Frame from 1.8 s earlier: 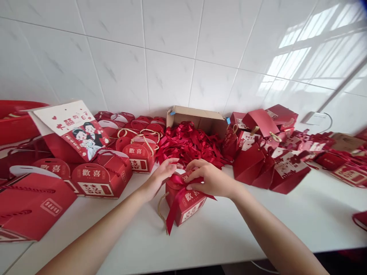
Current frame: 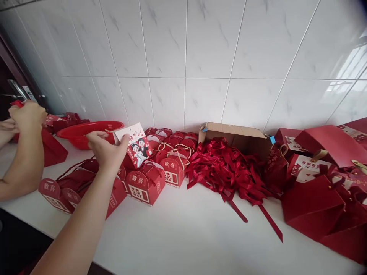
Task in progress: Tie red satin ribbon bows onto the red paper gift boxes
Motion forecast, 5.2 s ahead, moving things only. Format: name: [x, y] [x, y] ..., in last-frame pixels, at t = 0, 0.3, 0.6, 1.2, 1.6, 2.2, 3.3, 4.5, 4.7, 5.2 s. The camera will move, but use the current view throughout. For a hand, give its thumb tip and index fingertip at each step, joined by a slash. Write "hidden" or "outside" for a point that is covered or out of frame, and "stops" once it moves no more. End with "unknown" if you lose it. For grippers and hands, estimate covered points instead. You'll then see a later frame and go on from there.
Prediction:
gift box with cartoon wedding couple: [134, 146] [133, 127] [197, 183] [199, 194] stops
left hand: [125, 136]/[117, 138] [137, 121]/[104, 110] [198, 174]/[181, 150] [196, 179]/[192, 176] stops

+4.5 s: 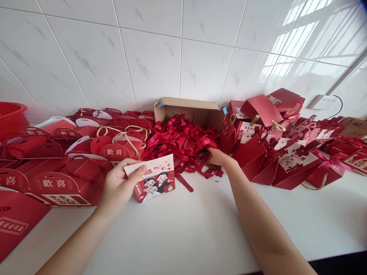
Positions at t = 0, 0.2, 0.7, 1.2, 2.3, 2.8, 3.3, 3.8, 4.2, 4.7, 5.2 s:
gift box with cartoon wedding couple: [154, 180] [153, 179] [154, 179] [154, 179] [154, 179] [153, 180] [153, 180] [154, 178] [142, 197] stops
red handle strap: hidden hidden hidden hidden [211, 144] [211, 144] [210, 145] [208, 139] [202, 123] [190, 149] [185, 168]
left hand: [147, 166]/[140, 165] [147, 166]/[141, 165] [147, 166]/[141, 165] [147, 166]/[141, 165] [148, 166]/[142, 166] [147, 166]/[141, 167] [147, 167]/[141, 166] [148, 162]/[143, 160] [184, 145]/[187, 140] [179, 144]/[183, 149] [182, 161]/[179, 168]
right hand: [208, 162]/[201, 150] [210, 163]/[207, 153] [212, 159]/[217, 160] [223, 146]/[220, 139] [205, 161]/[207, 160] [206, 160]/[207, 158] [207, 159]/[210, 160] [211, 140]/[207, 141] [208, 130]/[204, 126] [196, 155]/[187, 145] [186, 173]/[181, 151]

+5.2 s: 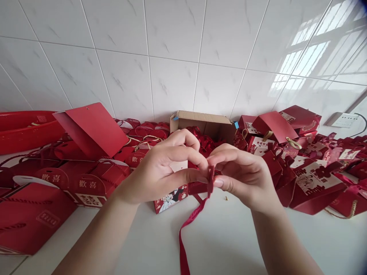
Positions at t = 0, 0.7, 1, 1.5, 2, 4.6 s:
gift box with cartoon wedding couple: [171, 194] [171, 194] [171, 194] [171, 194] [171, 194] [187, 186]
red handle strap: [211, 180] [216, 181] [211, 185] [211, 192] [204, 169] [192, 165]
left hand: [209, 173]/[206, 179] [207, 171]/[208, 174] [201, 172]/[205, 180] [203, 173]/[205, 182] [197, 161]/[202, 170] [188, 171]/[181, 173]
right hand: [212, 184]/[212, 165] [217, 183]/[219, 179] [214, 186]/[216, 183] [212, 189]/[213, 187] [210, 177]/[206, 176] [194, 167]/[196, 162]

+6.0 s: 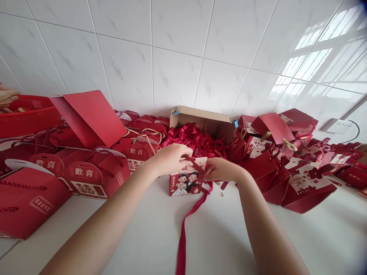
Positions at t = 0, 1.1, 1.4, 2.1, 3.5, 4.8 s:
gift box with cartoon wedding couple: [188, 180] [207, 163] [205, 164] [199, 169] [193, 170] [198, 161]
red handle strap: [198, 170] [225, 152] [222, 157] [219, 158] [219, 161] [223, 173]
left hand: [188, 161]/[182, 162] [195, 155]/[192, 171] [192, 152]/[190, 168] [191, 151]/[190, 163] [197, 151]/[193, 155] [196, 151]/[204, 157]
right hand: [206, 177]/[205, 170] [231, 142]/[240, 143] [221, 156]/[214, 141] [209, 154]/[201, 149] [208, 167]/[200, 149] [206, 166]/[198, 158]

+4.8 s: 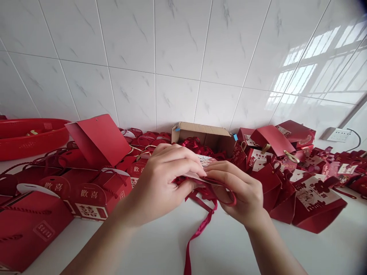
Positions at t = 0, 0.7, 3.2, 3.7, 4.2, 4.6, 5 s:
gift box with cartoon wedding couple: [201, 180] [188, 203] [355, 217] stops
red handle strap: [225, 194] [211, 173] hidden hidden hidden hidden hidden
gold handle strap: hidden hidden [223, 187] [223, 187] [236, 163] [223, 176] [219, 174]
left hand: [199, 172]/[206, 178] [197, 179]/[200, 174] unknown
right hand: [209, 186]/[200, 179] [203, 185]/[198, 170] [225, 183]/[226, 184] [231, 174]/[233, 175] [241, 163]/[238, 164] [235, 169]/[232, 170] [232, 170]/[229, 170]

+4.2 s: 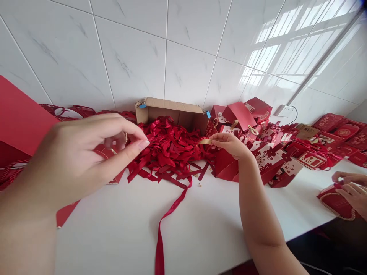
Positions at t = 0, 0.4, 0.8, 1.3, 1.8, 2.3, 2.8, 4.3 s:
gold handle strap: [205, 141] [190, 157] [186, 155] [177, 150] [178, 163] [177, 174] [176, 180] [185, 197]
left hand: [140, 143]/[139, 142] [178, 158]/[179, 152] [179, 156]/[175, 156] [159, 146]/[166, 149] [175, 173]/[175, 172] [172, 169]/[177, 178] [178, 177]/[178, 178] [183, 178]/[173, 168]
right hand: [210, 142]/[207, 143] [203, 148]/[200, 149] [200, 149]/[197, 150] [193, 142]/[189, 139] [180, 174]/[182, 170] [186, 178]/[182, 179] [185, 184]/[177, 183] [186, 193]/[185, 200]

